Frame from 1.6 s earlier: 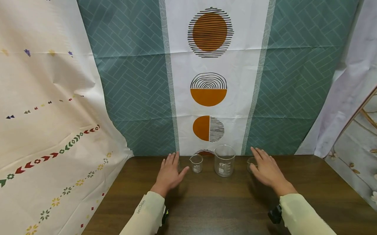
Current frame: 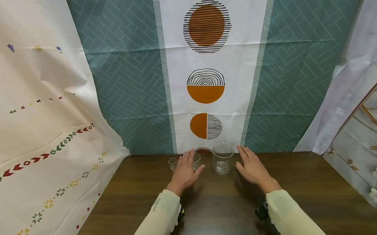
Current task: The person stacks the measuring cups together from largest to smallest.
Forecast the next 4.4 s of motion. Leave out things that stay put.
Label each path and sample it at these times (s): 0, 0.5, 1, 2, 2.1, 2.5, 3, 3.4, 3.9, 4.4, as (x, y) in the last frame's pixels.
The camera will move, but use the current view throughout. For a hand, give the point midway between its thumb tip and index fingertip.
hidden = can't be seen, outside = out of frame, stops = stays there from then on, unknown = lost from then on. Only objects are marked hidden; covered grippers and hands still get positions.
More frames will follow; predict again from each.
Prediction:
left hand: (197, 157) (203, 157) (209, 157) (212, 155) (213, 155) (214, 156) (215, 157) (215, 156) (215, 157) (213, 159)
right hand: (236, 154) (232, 155) (230, 154) (230, 153) (230, 153) (230, 153) (227, 154) (226, 155) (225, 157) (223, 159)

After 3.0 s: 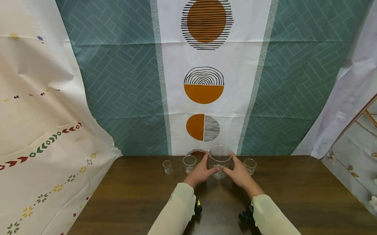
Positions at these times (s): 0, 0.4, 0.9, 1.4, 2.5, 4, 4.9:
large glass beaker: (220, 161) (219, 162) (218, 164) (217, 166) (205, 173) (186, 189) (176, 200)
left hand: (212, 160) (212, 159) (212, 160) (210, 162) (197, 170) (178, 185) (167, 197)
right hand: (224, 158) (223, 158) (222, 160) (221, 163) (209, 171) (191, 187) (181, 196)

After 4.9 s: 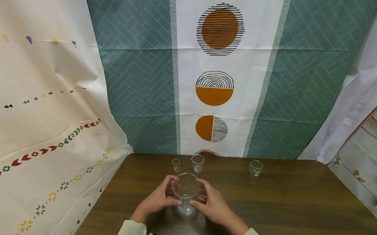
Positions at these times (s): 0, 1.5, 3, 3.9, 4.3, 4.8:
right hand: (191, 190) (190, 192) (197, 182) (199, 173) (199, 170) (196, 167)

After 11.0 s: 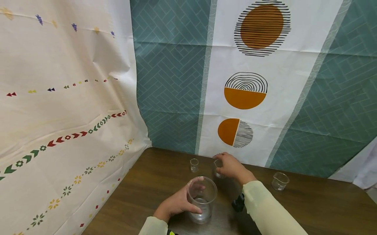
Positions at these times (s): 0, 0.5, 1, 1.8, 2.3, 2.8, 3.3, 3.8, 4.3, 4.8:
medium glass beaker with spout: (219, 168) (220, 169) (220, 168) (219, 167) (219, 167) (219, 167) (218, 167) (216, 167) (213, 168) (209, 171)
right hand: (214, 165) (214, 165) (214, 165) (213, 163) (212, 163) (212, 162) (212, 162) (210, 162) (207, 163) (202, 167)

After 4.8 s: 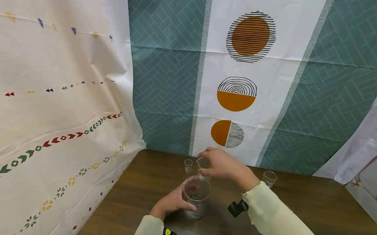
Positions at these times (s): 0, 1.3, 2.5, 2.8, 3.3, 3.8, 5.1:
medium glass beaker with spout: (204, 169) (197, 179) (196, 186) (195, 187) (194, 189) (193, 191) (192, 193)
right hand: (197, 165) (190, 177) (191, 187) (191, 188) (190, 190) (189, 191) (188, 194)

